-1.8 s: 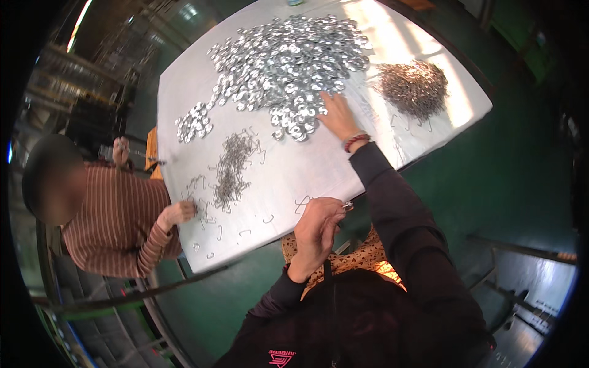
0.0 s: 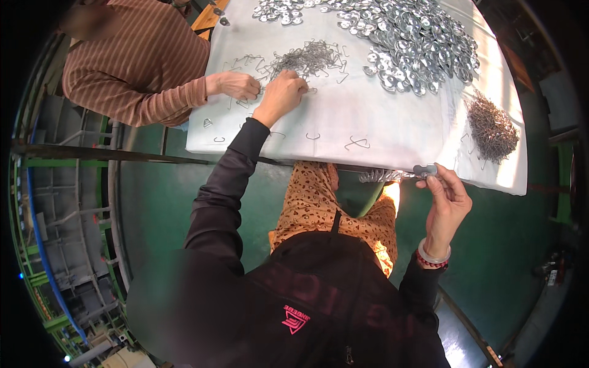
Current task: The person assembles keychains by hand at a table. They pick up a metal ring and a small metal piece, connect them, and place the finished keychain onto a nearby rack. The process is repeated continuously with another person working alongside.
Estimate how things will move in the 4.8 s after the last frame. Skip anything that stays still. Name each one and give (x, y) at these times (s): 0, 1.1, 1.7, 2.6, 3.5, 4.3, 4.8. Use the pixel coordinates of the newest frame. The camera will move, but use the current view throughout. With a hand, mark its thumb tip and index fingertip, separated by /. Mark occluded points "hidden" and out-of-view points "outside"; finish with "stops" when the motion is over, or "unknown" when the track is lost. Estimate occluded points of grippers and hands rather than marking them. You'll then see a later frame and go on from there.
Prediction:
long chain of metal discs and hooks: (398, 174) (403, 187) (405, 182) (407, 177) (389, 179) (415, 173) (467, 215)
left hand: (303, 90)/(304, 86) (421, 174)/(421, 167) (413, 183)/(419, 180) (402, 173)/(405, 169) (319, 105)/(319, 101) (433, 160)/(435, 153) (497, 173)/(498, 171)
right hand: (430, 178)/(434, 165) (429, 183)/(442, 166) (428, 119)/(427, 110) (417, 139)/(414, 125) (421, 173)/(425, 160) (439, 172)/(442, 159) (490, 188)/(497, 181)

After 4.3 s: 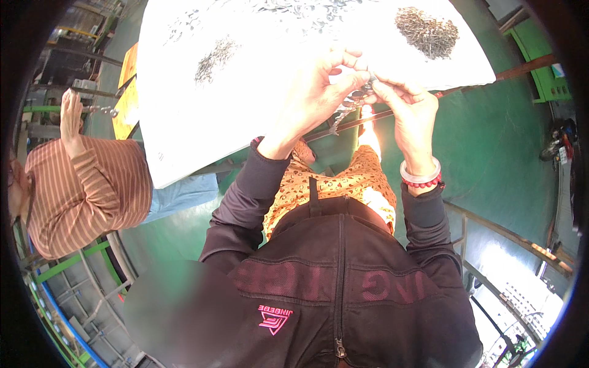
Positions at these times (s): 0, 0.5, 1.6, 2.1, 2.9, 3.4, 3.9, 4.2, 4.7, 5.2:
long chain of metal discs and hooks: (352, 101) (432, 116) outside outside hidden hidden hidden hidden hidden hidden
short chain of metal discs and hooks: hidden hidden hidden hidden hidden (334, 36) (334, 36) (333, 35) (308, 71) (321, 84)
small wire hook: hidden hidden hidden hidden hidden hidden hidden hidden (259, 73) (295, 79)
left hand: (362, 78)/(363, 71) (439, 54)/(440, 52) (379, 109)/(380, 108) (381, 103)/(381, 104) (372, 130)/(369, 117) (231, 115)/(230, 116) (221, 85)/(221, 85) (245, 78)/(243, 76) (258, 74)/(259, 79) (291, 78)/(295, 82)
right hand: (377, 87)/(375, 74) (441, 75)/(446, 64) unknown

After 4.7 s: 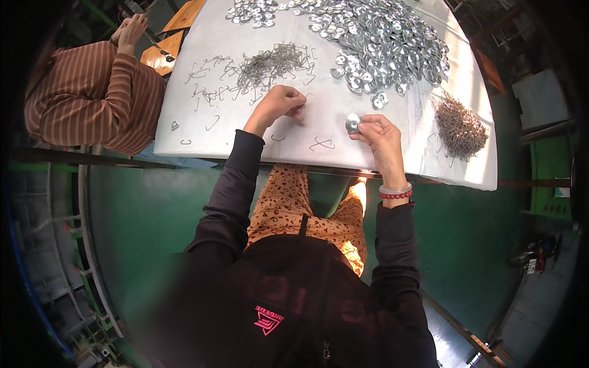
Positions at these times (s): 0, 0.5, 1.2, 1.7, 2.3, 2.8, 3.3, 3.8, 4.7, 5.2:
short chain of metal discs and hooks: (352, 122) (360, 141) (423, 179) (422, 183) (355, 155) (368, 154) (366, 151) (372, 147) (419, 189) (424, 196)
shiny metal disc: (378, 100) (378, 100) (378, 100) (378, 100) (378, 100) (379, 101) (379, 102) (379, 137) hidden hidden
small wire hook: (306, 98) (342, 125) hidden hidden hidden hidden hidden hidden hidden hidden
left hand: (305, 99)/(304, 103) (340, 124)/(339, 128) (341, 123)/(339, 121) (289, 98)/(291, 94) (346, 142)/(344, 139) (362, 151)/(361, 149) (359, 151)/(360, 146) (367, 150)/(363, 135) (312, 127)/(316, 122) (358, 127)/(357, 121)
right hand: (361, 124)/(360, 117) (369, 138)/(368, 131) (424, 183)/(430, 172) (423, 186)/(429, 177) (364, 157)/(367, 147) (369, 161)/(374, 150) (381, 108)/(384, 97) (384, 143)/(387, 130) (433, 197)/(438, 182) (437, 206)/(444, 192)

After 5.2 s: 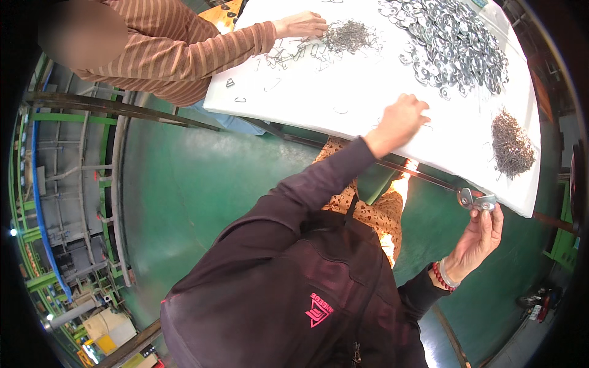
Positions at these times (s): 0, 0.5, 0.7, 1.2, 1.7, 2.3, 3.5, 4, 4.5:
short chain of metal discs and hooks: (477, 200) (464, 185) (458, 178) (436, 173) (430, 166) (434, 166) (448, 156) (439, 172) (435, 176)
left hand: (420, 117)/(420, 111) (319, 70)/(318, 70) (329, 72)/(328, 71) (442, 165)/(440, 164) (435, 164)/(437, 165) (431, 157)/(432, 158) (435, 159)/(434, 145) (376, 60)/(370, 60) (441, 163)/(440, 161)
right hand: (485, 214)/(494, 201) (475, 196)/(482, 183) (468, 185)/(473, 173) (441, 175)/(447, 167) (435, 172)/(441, 165) (445, 165)/(445, 158) (456, 160)/(461, 150) (450, 179)/(453, 166) (445, 180)/(452, 169)

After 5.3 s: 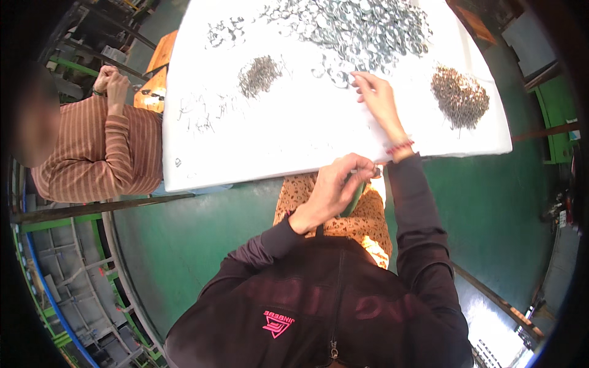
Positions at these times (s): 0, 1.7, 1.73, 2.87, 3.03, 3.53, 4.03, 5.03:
short chain of metal discs and hooks: (376, 172) (371, 169) (373, 169) (365, 174) (376, 170) (364, 175) (372, 152) (365, 175)
shiny metal disc: hidden (339, 87) (339, 87) hidden hidden (346, 83) (363, 153) hidden
left hand: (371, 174)/(371, 168) (272, 82)/(272, 82) (272, 82)/(272, 82) (370, 165)/(370, 162) (368, 171)/(372, 166) (354, 176)/(357, 173) (365, 162)/(359, 150) (279, 98)/(276, 99)
right hand: (358, 82)/(357, 78) (385, 171)/(385, 159) (386, 171)/(386, 158) (377, 171)/(380, 158) (395, 163)/(392, 150) (349, 91)/(347, 78) (380, 154)/(381, 137) (377, 178)/(377, 165)

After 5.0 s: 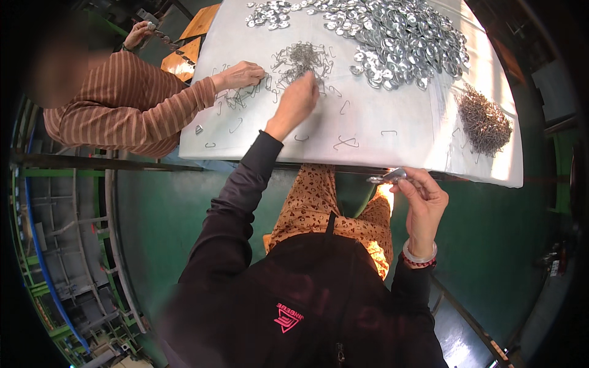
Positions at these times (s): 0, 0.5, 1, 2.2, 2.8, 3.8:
left hand: (315, 87)/(311, 87) (289, 93)/(288, 91) (293, 101)/(294, 100) (381, 182)/(386, 179) (381, 176)/(385, 175) (315, 92)/(315, 89)
right hand: (401, 182)/(403, 169) (404, 188)/(407, 174) (406, 188)/(409, 174) (412, 121)/(407, 115) (394, 103)/(396, 95) (410, 184)/(412, 174)

